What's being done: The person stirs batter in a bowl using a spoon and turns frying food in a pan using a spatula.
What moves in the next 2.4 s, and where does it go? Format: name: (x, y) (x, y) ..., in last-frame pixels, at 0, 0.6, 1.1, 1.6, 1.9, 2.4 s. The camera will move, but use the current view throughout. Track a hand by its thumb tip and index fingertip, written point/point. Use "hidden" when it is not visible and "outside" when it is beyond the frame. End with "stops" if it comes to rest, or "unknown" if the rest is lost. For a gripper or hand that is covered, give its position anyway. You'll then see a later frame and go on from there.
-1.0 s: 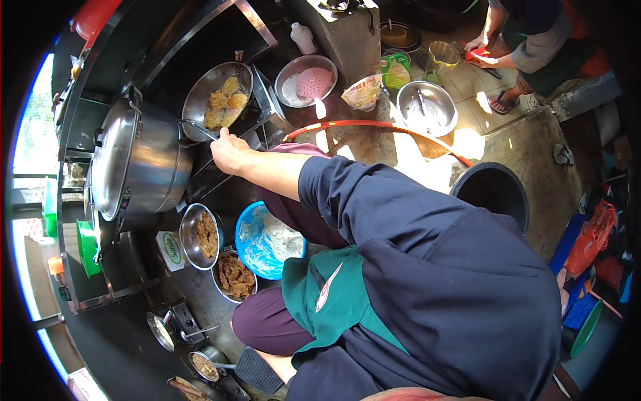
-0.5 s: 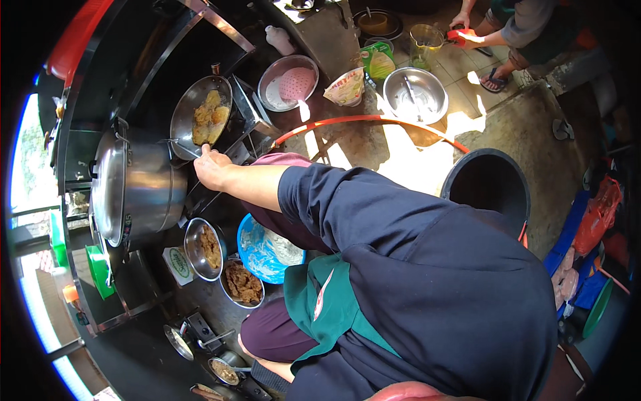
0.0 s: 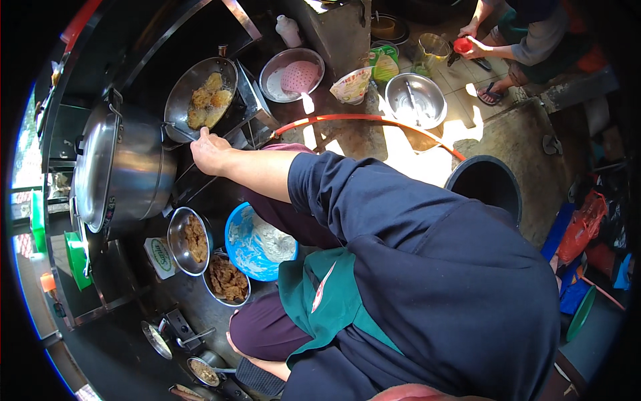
metal spatula: (183, 133) (183, 128) (190, 125) (206, 116) stops
right hand: (202, 157)/(202, 152) (206, 151)/(204, 145) (213, 139)/(208, 129) (236, 113)/(233, 111) (242, 107)/(232, 105) (236, 105)/(226, 104)

